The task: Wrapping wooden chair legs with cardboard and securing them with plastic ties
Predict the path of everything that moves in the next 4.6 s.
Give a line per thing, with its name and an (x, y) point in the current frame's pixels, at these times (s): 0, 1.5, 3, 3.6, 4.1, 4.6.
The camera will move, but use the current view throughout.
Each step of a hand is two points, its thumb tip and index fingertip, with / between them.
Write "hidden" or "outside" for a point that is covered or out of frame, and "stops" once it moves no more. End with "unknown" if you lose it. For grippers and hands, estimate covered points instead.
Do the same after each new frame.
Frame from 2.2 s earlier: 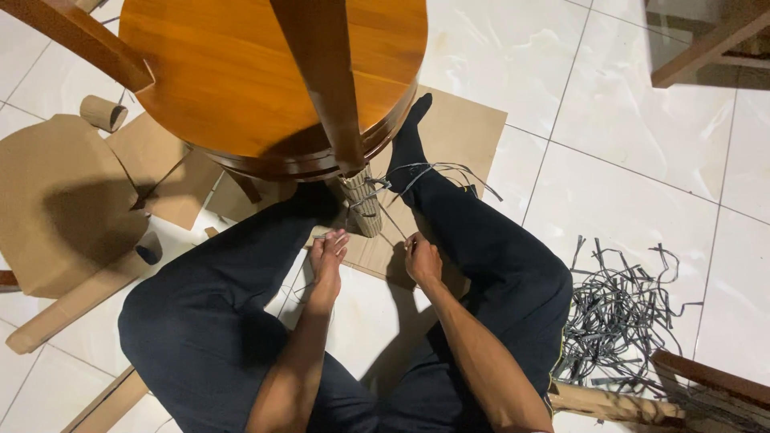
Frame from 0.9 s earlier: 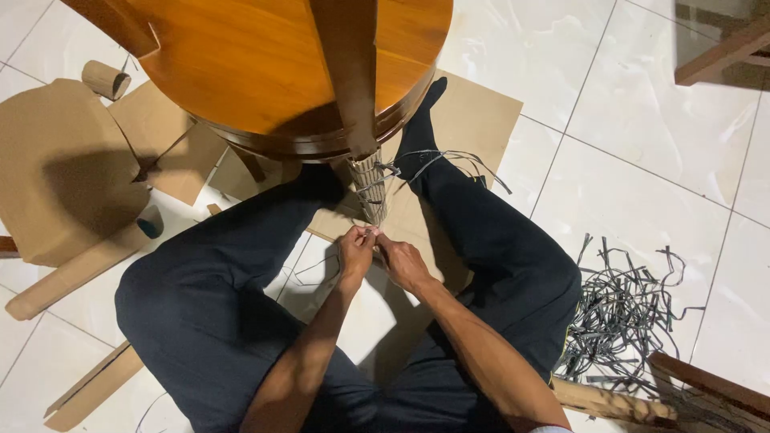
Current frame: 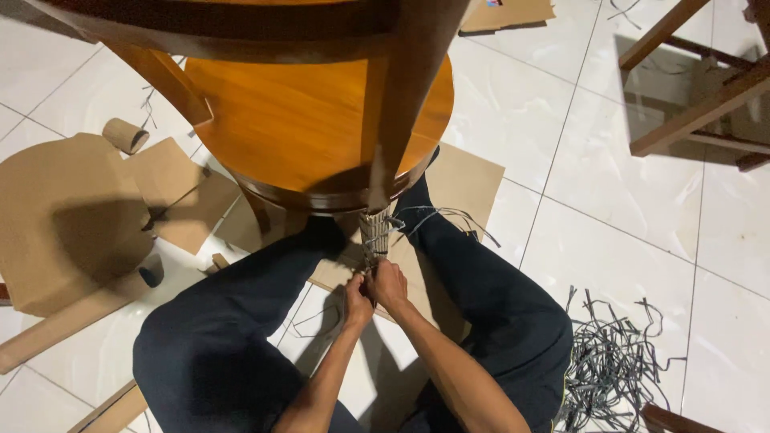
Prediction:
left hand: (371, 284)/(369, 281) (358, 268)/(359, 261) (368, 269)/(364, 264) (365, 269)/(365, 269) (346, 261)/(345, 264) (327, 260)/(335, 256)
right hand: (368, 273)/(373, 268) (383, 271)/(384, 276) (375, 285)/(376, 271) (377, 271)/(374, 265) (383, 253)/(379, 266) (398, 247)/(394, 250)

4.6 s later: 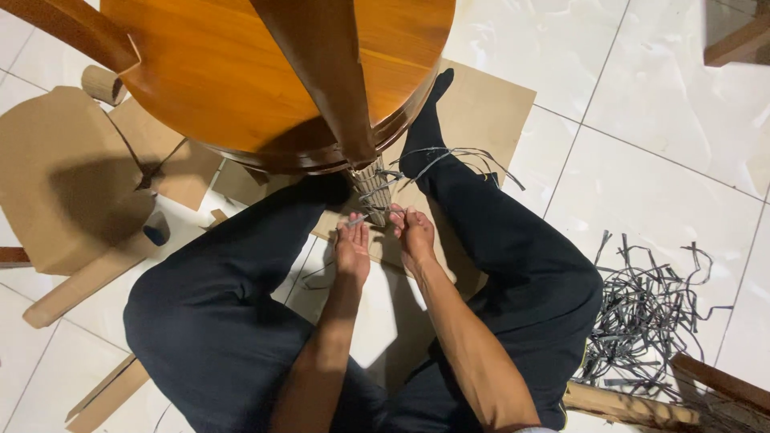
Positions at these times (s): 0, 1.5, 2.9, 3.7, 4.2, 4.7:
left hand: (337, 224)/(346, 219) (372, 214)/(364, 213) (374, 210)/(369, 217) (372, 215)/(367, 217) (370, 220)/(370, 218) (369, 224)/(370, 223)
right hand: (412, 207)/(407, 211) (388, 212)/(395, 215) (379, 222)/(384, 226) (384, 227)/(380, 223) (385, 230)/(376, 225) (380, 222)/(378, 226)

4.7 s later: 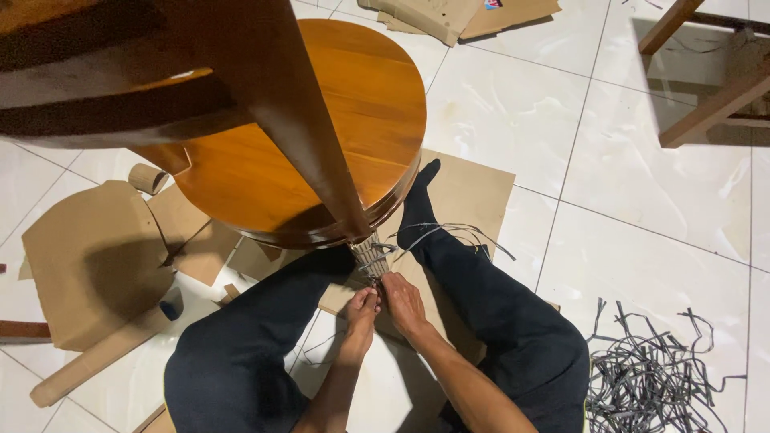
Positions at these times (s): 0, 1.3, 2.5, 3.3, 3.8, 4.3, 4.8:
gray plastic tie: (374, 285) (376, 283) (377, 284) (379, 280) (380, 279) (386, 276) (387, 256)
left hand: (375, 290)/(375, 290) (377, 290)/(374, 288) (371, 289)/(374, 287) (377, 284)/(374, 286) (331, 291)/(330, 286) (385, 281)/(374, 278) (376, 293)/(372, 289)
right hand: (385, 288)/(383, 292) (387, 290)/(384, 294) (383, 293)/(380, 289) (383, 279)/(383, 286) (395, 273)/(397, 280) (399, 280)/(399, 281) (403, 308)/(400, 309)

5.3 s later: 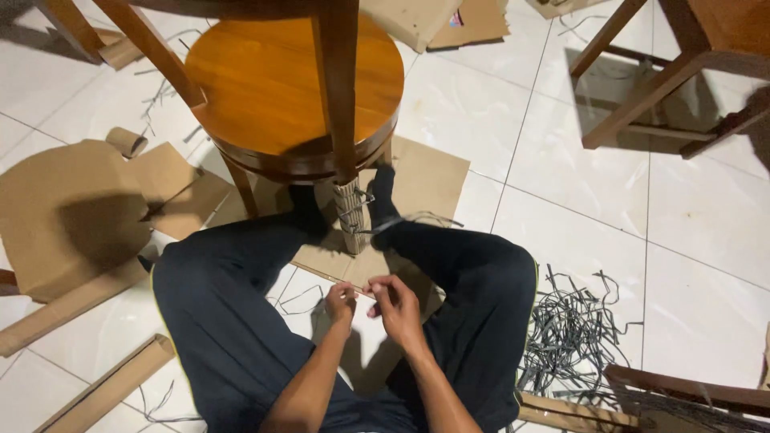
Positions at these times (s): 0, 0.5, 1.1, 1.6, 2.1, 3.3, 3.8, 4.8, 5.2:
wooden chair with round seat: (295, 84) (295, 84) (295, 84) (295, 84) (295, 84) (303, 82) (330, 79) (328, 85) (328, 85)
small bunch of gray plastic ties: (415, 219) (415, 219) (418, 257) (427, 260) (463, 161) (425, 101) (448, 114) (405, 209) (425, 244)
left hand: (350, 286)/(349, 283) (355, 291)/(354, 286) (418, 256)/(406, 248) (398, 267)/(403, 268) (317, 163)/(304, 165) (241, 91)/(208, 113) (261, 100)/(231, 113) (302, 236)/(301, 243) (315, 248)/(314, 239)
right hand: (376, 286)/(370, 283) (537, 332)/(534, 351) (468, 253)/(465, 260) (426, 257)/(437, 259) (485, 155)/(484, 144) (412, 113)/(414, 118) (435, 119)/(434, 124) (433, 209)/(432, 204) (439, 254)/(438, 256)

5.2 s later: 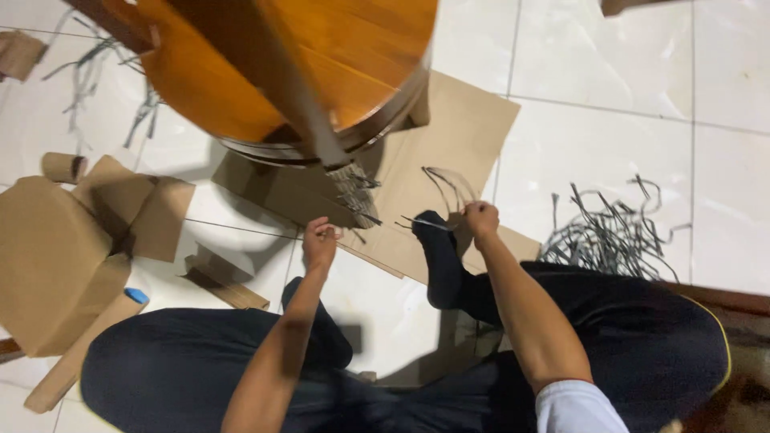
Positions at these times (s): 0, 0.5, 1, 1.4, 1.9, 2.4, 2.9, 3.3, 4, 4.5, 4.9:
small bunch of gray plastic ties: (448, 198) (512, 211) stops
gray plastic tie: hidden hidden (364, 220) (385, 203) (367, 234) (366, 251) (364, 239) (364, 235) (357, 234) (365, 230) (367, 231)
left hand: (331, 231)/(327, 220) (332, 226)/(331, 217) (343, 225)/(341, 232) (350, 222)/(358, 233) (357, 254)/(369, 255) (374, 266)/(376, 277) (368, 250)/(370, 252) (368, 254)/(369, 259) (341, 240)/(355, 241) (361, 230)/(368, 230) (362, 236)/(366, 231)
right hand: (466, 206)/(465, 208) (506, 186)/(502, 184) (390, 204)/(379, 202) (407, 206)/(402, 210) (387, 235)/(385, 240) (370, 235)/(366, 237) (371, 234)/(368, 240) (371, 232)/(374, 234) stops

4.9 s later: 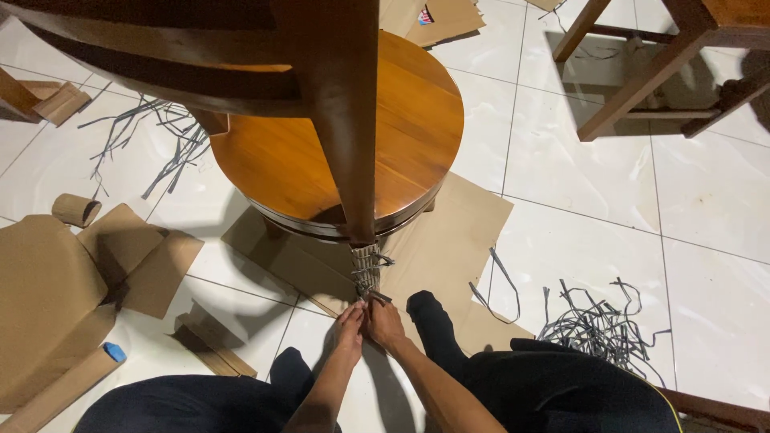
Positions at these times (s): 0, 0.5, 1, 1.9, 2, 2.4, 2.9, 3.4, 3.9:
left hand: (358, 307)/(363, 303) (367, 315)/(366, 315) (353, 313)/(357, 314) (363, 306)/(353, 305) (365, 306)/(355, 309) (360, 288)/(360, 297) (359, 304)/(361, 309) stops
right hand: (366, 308)/(367, 304) (367, 304)/(368, 315) (371, 310)/(369, 309) (383, 300)/(379, 299) (382, 301)/(378, 300) (387, 297)/(380, 299) (375, 304)/(370, 311) (380, 299)/(376, 301) (369, 307)/(372, 311)

